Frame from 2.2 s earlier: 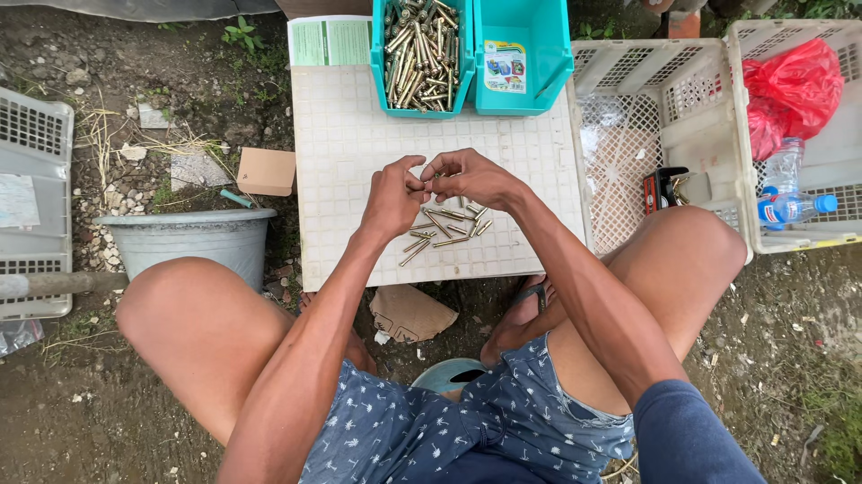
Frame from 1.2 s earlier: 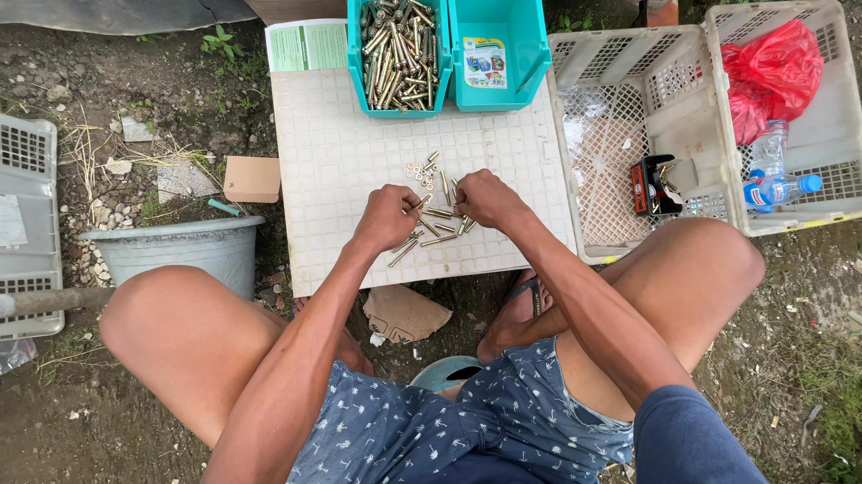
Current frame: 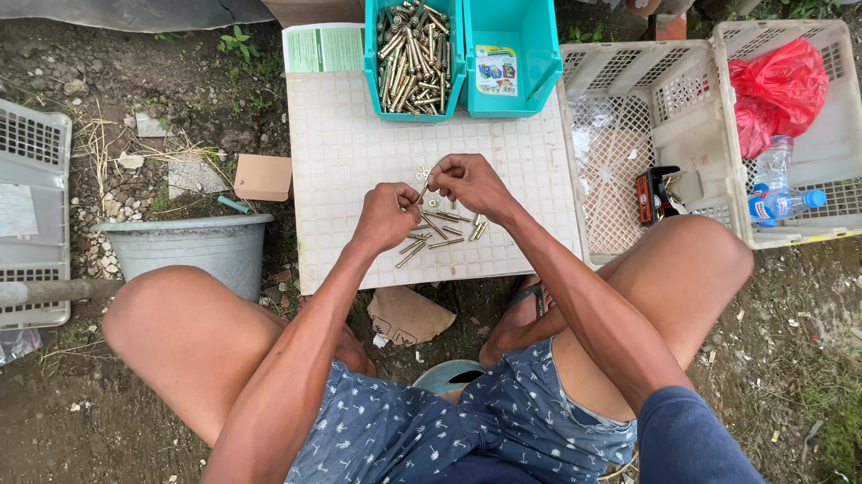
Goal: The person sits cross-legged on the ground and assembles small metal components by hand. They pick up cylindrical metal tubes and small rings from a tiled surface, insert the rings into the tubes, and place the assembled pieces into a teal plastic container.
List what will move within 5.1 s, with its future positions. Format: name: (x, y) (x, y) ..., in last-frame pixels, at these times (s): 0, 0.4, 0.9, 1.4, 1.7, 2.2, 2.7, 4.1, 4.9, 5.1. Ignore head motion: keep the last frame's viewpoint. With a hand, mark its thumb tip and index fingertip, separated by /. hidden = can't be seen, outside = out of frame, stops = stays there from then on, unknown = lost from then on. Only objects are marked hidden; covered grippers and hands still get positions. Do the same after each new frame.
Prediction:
brass anchor bolt: (420, 196) (413, 193) (406, 189) (412, 191) (414, 189) (417, 187) (408, 177) (402, 195) stops
left hand: (415, 210)/(420, 207) (418, 202)/(417, 187) (402, 198)/(401, 192) (408, 200)/(407, 192) (408, 200)/(409, 195) (415, 199)/(415, 192) (406, 188)/(406, 180) (397, 203)/(402, 195) stops
right hand: (437, 182)/(429, 178) (424, 186)/(421, 190) (428, 187)/(416, 168) (424, 184)/(417, 169) (426, 185)/(412, 173) (431, 183)/(411, 173) (452, 172)/(443, 162) (411, 192)/(407, 186) (408, 201)/(399, 190) (405, 193)/(405, 188)

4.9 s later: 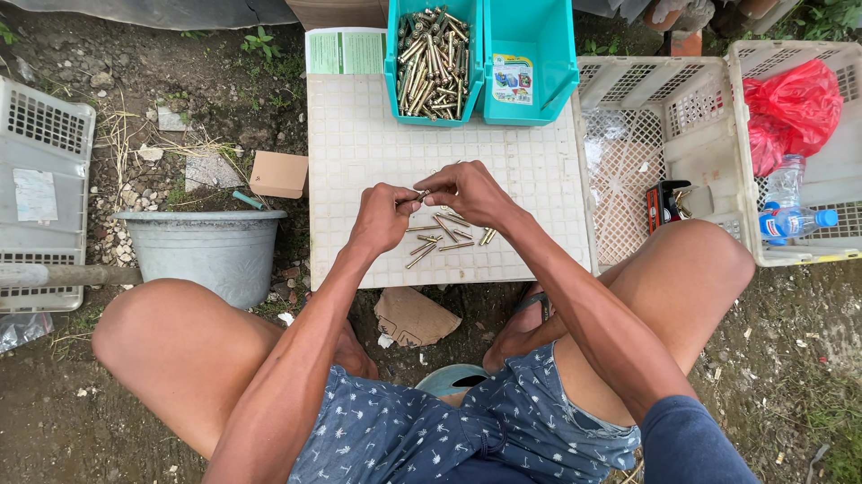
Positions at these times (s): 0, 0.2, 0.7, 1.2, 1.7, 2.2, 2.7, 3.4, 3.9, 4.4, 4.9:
brass anchor bolt: (420, 195) (419, 198) (419, 199) (421, 197) (420, 203) (424, 202) (418, 214) (400, 209) (404, 208) (412, 212) (424, 196)
left hand: (414, 203)/(422, 197) (415, 204)/(423, 197) (417, 206)/(425, 201) (417, 204)/(423, 199) (413, 218)/(413, 215) (409, 212)/(409, 213) (403, 218)/(405, 213) (382, 217)/(379, 204) (386, 220)/(394, 210) (398, 223)/(399, 212) (419, 204)/(422, 197)
right hand: (424, 202)/(416, 191) (422, 194)/(421, 189) (420, 199)/(427, 201) (422, 201)/(420, 193) (430, 190)/(438, 204) (434, 186)/(452, 212) (430, 220)/(435, 231) (466, 158)/(460, 154) (470, 190)/(464, 182) (489, 190)/(484, 187) (460, 201)/(466, 184)

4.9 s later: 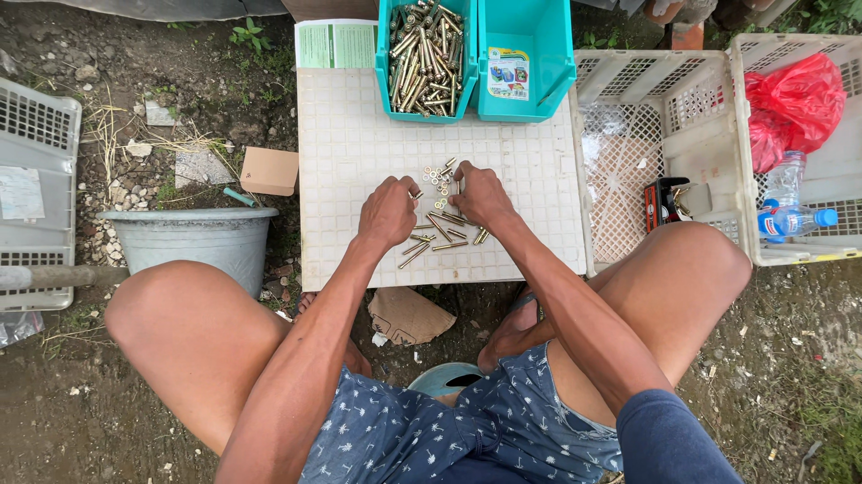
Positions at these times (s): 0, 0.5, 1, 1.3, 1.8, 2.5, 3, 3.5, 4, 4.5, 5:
brass anchor bolt: (416, 195) (399, 195) (420, 194) (426, 183) (435, 157) (425, 173) (424, 158) (427, 163) (416, 170) (417, 181) (402, 211)
left hand: (411, 204)/(414, 196) (421, 192)/(416, 187) (425, 172)/(423, 167) (423, 170)/(422, 164) (390, 166)/(392, 161) (413, 180)/(414, 174) (395, 159)/(393, 144) (405, 162)/(400, 148) (404, 144)/(413, 146) (418, 171)/(422, 162) (403, 199)/(409, 195)
right hand: (453, 200)/(459, 182) (455, 180)/(451, 173) (427, 193)/(432, 185) (427, 193)/(431, 179) (453, 159)/(452, 153) (436, 176)/(427, 172) (449, 159)/(442, 154) (450, 160)/(442, 156) (420, 185)/(423, 167) (420, 189)/(437, 160) (484, 189)/(483, 189)

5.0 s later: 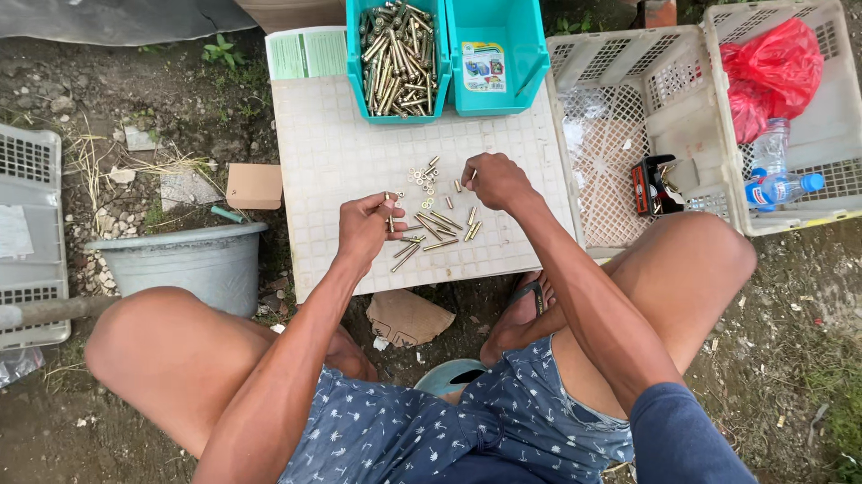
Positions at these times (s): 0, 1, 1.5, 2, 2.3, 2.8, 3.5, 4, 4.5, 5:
brass anchor bolt: (389, 215) (385, 212) (383, 214) (392, 215) (397, 213) (400, 213) stops
short metal sleeve: (473, 177) hidden hidden hidden hidden hidden hidden (496, 216) stops
left hand: (389, 203)/(395, 199) (389, 210)/(387, 207) (387, 214)/(386, 212) (397, 218)/(394, 212) (401, 219)/(398, 213) (404, 221)/(400, 214) stops
right hand: (470, 186)/(469, 186) (434, 186)/(428, 185) (427, 203)/(424, 200) (426, 213)/(424, 207) (428, 209)/(425, 207) (428, 199)/(422, 192) (428, 214)/(427, 208) (433, 214)/(436, 202) (416, 200)/(412, 194) (414, 206)/(410, 200)

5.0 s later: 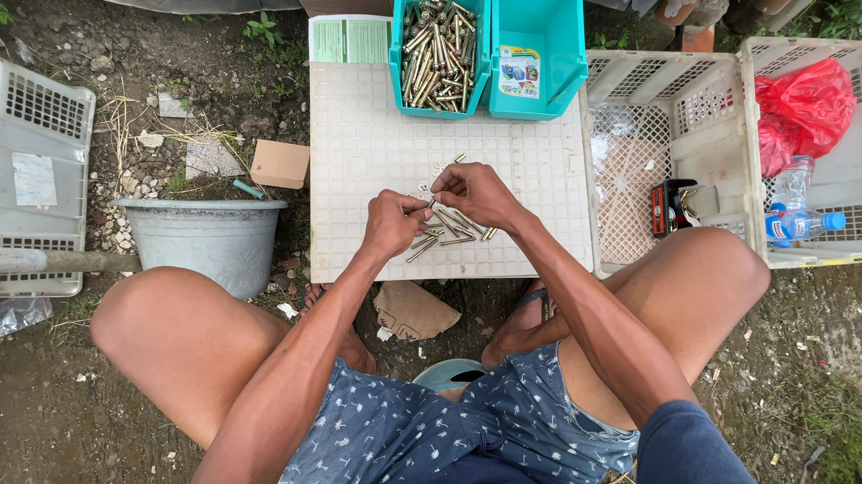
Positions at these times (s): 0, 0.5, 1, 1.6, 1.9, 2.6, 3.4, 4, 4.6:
brass anchor bolt: (430, 203) (432, 204) (429, 210) (433, 205) (437, 202) (444, 203) (451, 205) (447, 199) (453, 198)
right hand: (438, 198)/(435, 191) (442, 206)/(435, 193) (438, 203)/(436, 203) (441, 199)/(434, 191) (441, 186)/(449, 197) (455, 187)/(452, 188) (468, 199)/(467, 215) (461, 199)/(469, 211) (467, 188)/(471, 226)

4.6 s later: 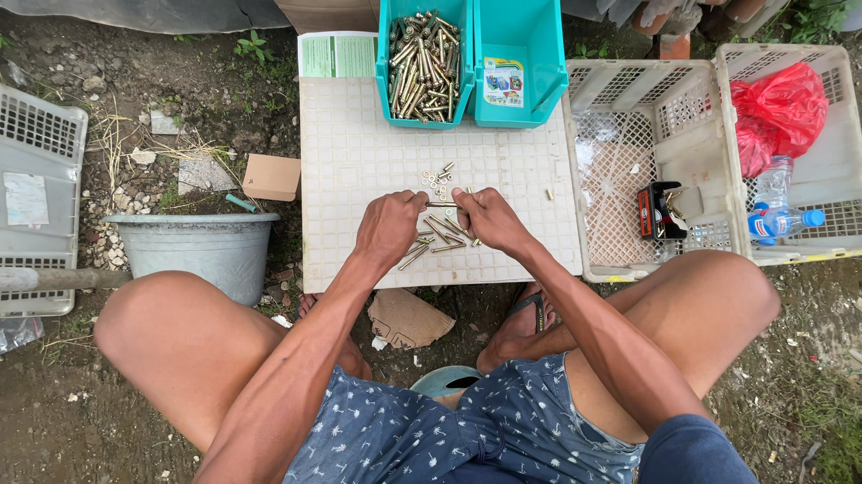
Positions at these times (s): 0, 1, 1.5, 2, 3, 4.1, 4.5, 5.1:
thin brass bolt: hidden hidden hidden (455, 223) (455, 223) (455, 223) (452, 217) (451, 204)
left hand: (416, 211)/(420, 210) (384, 171)/(374, 164) (385, 185)/(377, 188) (380, 163)/(378, 172) (416, 206)/(411, 208) (422, 222)/(431, 221) (411, 223)/(423, 211) (412, 216)/(424, 205)
right hand: (455, 194)/(460, 231) (448, 94)/(446, 99) (477, 178)/(476, 182) (473, 192)/(476, 181) (465, 230)/(464, 227) (475, 226)/(476, 224) (468, 222)/(467, 220) (470, 211)/(469, 207)

